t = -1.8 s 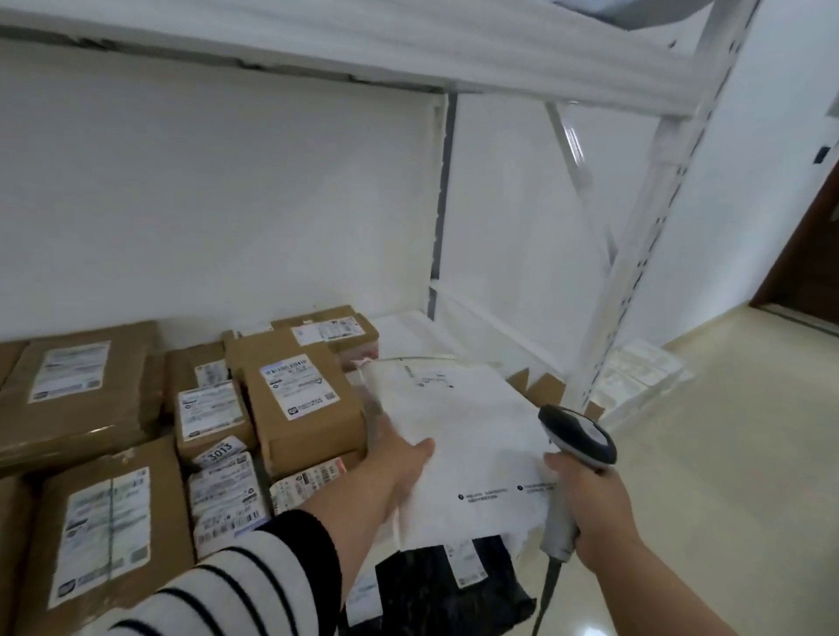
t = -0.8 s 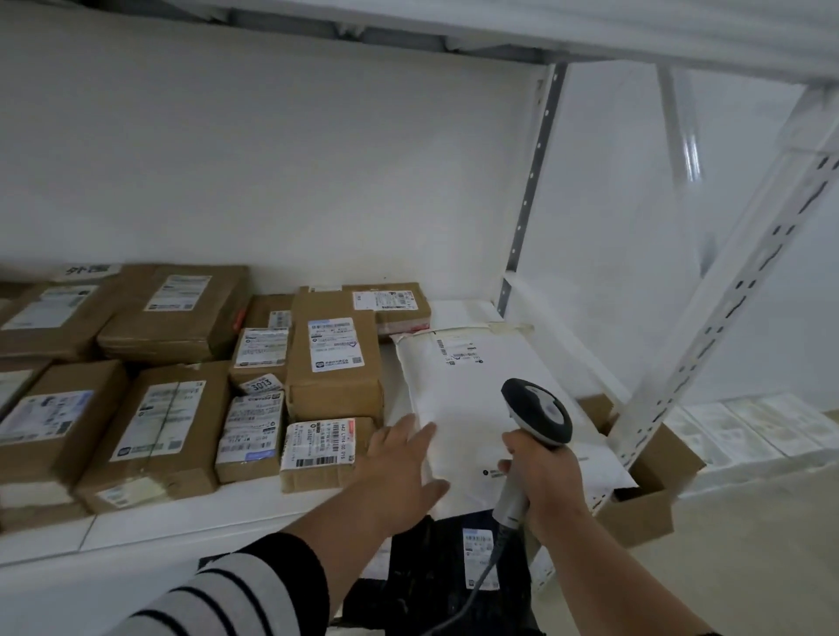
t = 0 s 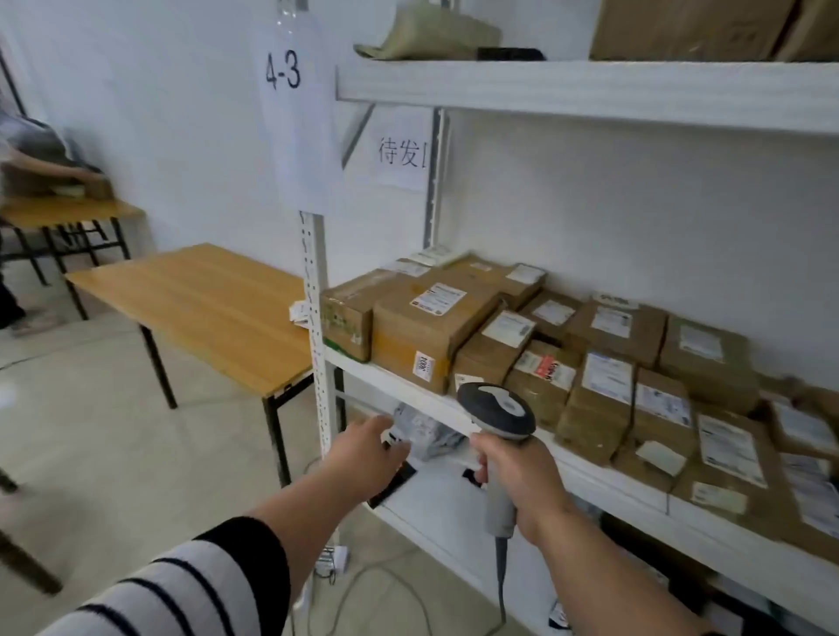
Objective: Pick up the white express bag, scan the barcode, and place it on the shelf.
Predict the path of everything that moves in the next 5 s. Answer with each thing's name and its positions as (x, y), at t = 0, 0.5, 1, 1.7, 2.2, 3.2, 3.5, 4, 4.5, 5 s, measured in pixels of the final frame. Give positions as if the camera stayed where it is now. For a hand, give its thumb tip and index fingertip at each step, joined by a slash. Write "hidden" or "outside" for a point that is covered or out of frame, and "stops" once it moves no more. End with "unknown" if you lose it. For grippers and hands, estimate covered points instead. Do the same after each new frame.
gray handheld barcode scanner: (498, 439) (304, 357) (240, 315) (274, 298) (305, 301) (304, 284) (290, 273) (273, 261) (266, 255) (270, 262)
small white express bag labeled 2019: hidden (309, 311) (309, 311) (309, 311) (309, 311) (296, 292) (291, 279) (280, 266) (274, 260) (269, 261)
left hand: (408, 438)/(391, 416) (242, 366)/(233, 366) (177, 317)/(176, 321) (231, 292)/(230, 297) (286, 301)/(279, 310) (284, 288)/(287, 286) (277, 277)/(279, 273) (264, 264)/(266, 260) (257, 259)/(259, 255) (253, 260)/(255, 255)
right hand: (469, 439)/(476, 456) (289, 363)/(293, 368) (224, 316)/(228, 322) (265, 298)/(264, 303) (297, 301)/(297, 304) (295, 285)/(296, 289) (280, 273)/(283, 277) (263, 262)/(265, 267) (258, 258)/(257, 259) (260, 264)/(262, 267)

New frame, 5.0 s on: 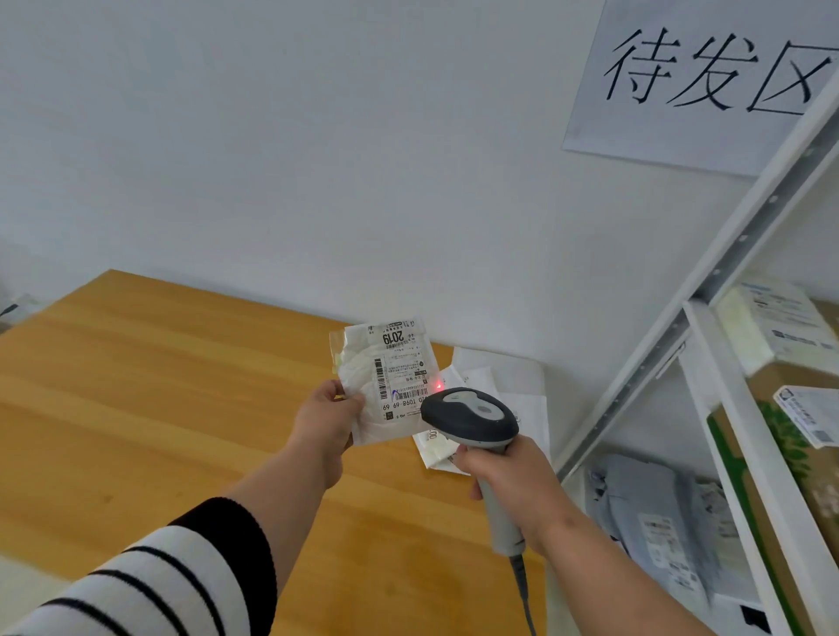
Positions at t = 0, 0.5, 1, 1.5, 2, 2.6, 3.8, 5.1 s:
gray handheld barcode scanner: (481, 449) (505, 547) outside outside outside outside outside (503, 469)
small white express bag labeled 2019: (387, 379) (412, 472) outside outside outside outside outside outside
left hand: (361, 397)/(364, 385) (389, 492)/(392, 479) outside outside outside outside outside (392, 493)/(389, 503)
right hand: (454, 458)/(462, 465) (480, 568)/(473, 547) outside outside outside outside outside (486, 478)/(496, 485)

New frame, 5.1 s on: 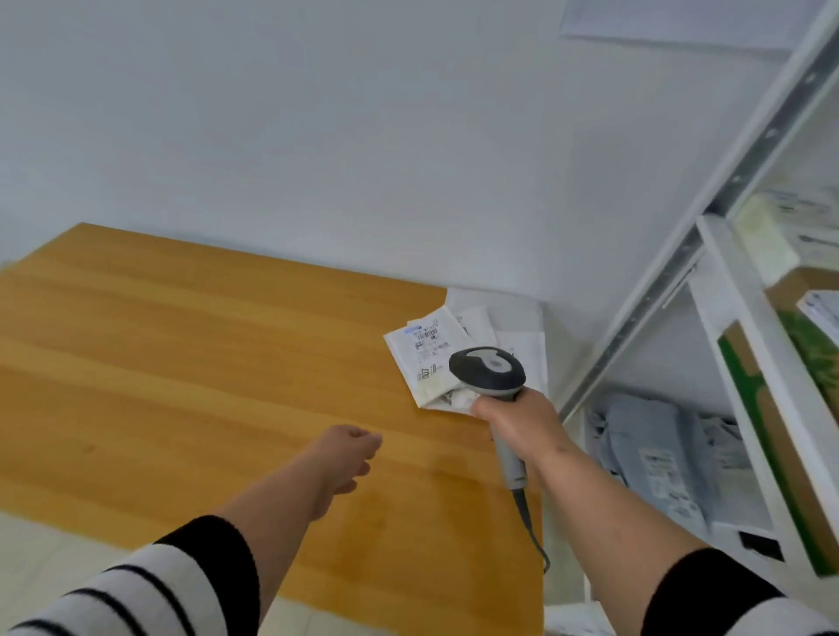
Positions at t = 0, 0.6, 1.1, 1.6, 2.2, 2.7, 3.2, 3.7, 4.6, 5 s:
gray handheld barcode scanner: (494, 399) (463, 348) (451, 340) (418, 323) (428, 328) (491, 475) outside outside outside outside
white express bag labeled 007: (431, 354) (417, 350) (376, 331) (368, 318) (374, 318) (422, 409) outside outside outside outside
left hand: (377, 429)/(375, 439) (408, 374)/(405, 377) (363, 366)/(363, 359) (348, 357)/(348, 349) (349, 360)/(353, 347) (385, 456)/(394, 438) outside outside outside outside
right hand: (476, 409)/(486, 415) (450, 355)/(454, 359) (436, 347)/(436, 349) (394, 332)/(402, 349) (398, 340)/(403, 352) (457, 491)/(460, 467) outside outside outside outside

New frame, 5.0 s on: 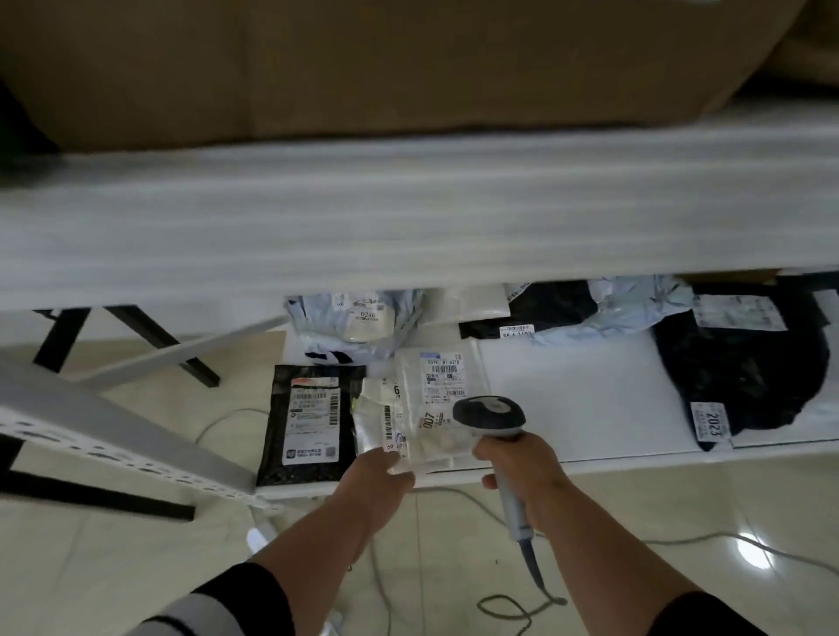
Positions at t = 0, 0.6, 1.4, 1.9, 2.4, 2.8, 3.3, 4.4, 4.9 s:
gray handheld barcode scanner: (498, 443) outside outside outside outside outside outside hidden hidden
white express bag labeled 007: (442, 404) (429, 385) stops
left hand: (410, 472)/(397, 446) outside outside outside outside outside outside unknown
right hand: (475, 453)/(478, 452) outside outside outside outside outside outside unknown

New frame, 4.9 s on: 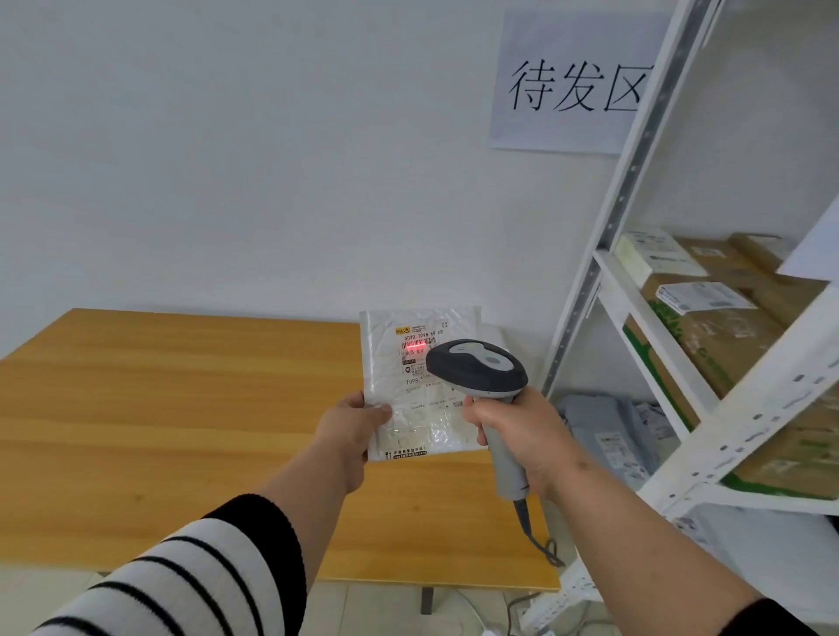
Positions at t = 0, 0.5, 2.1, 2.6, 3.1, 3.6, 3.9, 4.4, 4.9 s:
gray handheld barcode scanner: (488, 399) (628, 498) (810, 575) outside outside (677, 545) (584, 480) (527, 383) (517, 387)
white express bag with yellow logo: (421, 382) (506, 443) (731, 554) (728, 536) stops
left hand: (391, 412)/(388, 400) (484, 479)/(479, 462) (746, 578)/(726, 566) (775, 601)/(741, 583) (779, 603)/(771, 605) (542, 574)/(537, 582) (467, 507)/(464, 516) (446, 400)/(447, 405) (458, 388)/(450, 392)
right hand: (464, 411)/(465, 410) (610, 518)/(596, 502) (802, 581)/(797, 582) (833, 607)/(827, 606) outside (658, 559)/(666, 567) (563, 484)/(566, 490) (512, 385)/(515, 384) (502, 389)/(502, 388)

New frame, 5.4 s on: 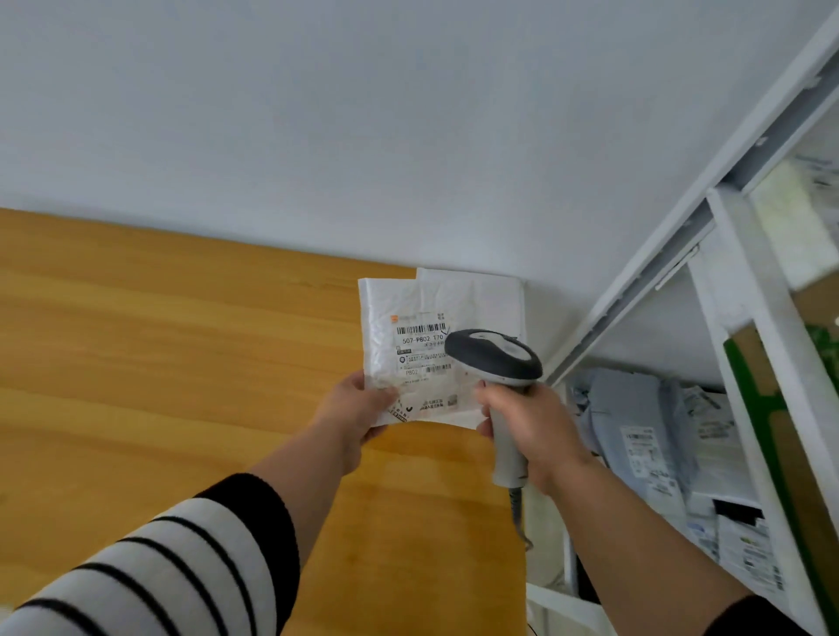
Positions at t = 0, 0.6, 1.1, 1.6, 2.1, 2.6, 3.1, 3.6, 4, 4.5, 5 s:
gray handheld barcode scanner: (499, 387) (467, 443) (454, 522) outside outside outside outside outside outside outside outside
white express bag with orange logo: (417, 350) (364, 356) (341, 390) (330, 435) (380, 510) outside outside outside outside outside outside
left hand: (394, 392)/(390, 382) (326, 410)/(321, 391) (300, 448)/(289, 429) (282, 496)/(266, 488) (324, 579)/(314, 562) outside outside outside outside outside/(780, 633) outside
right hand: (474, 393)/(475, 394) (430, 453)/(439, 488) (408, 534)/(421, 568) outside outside outside outside outside outside outside outside

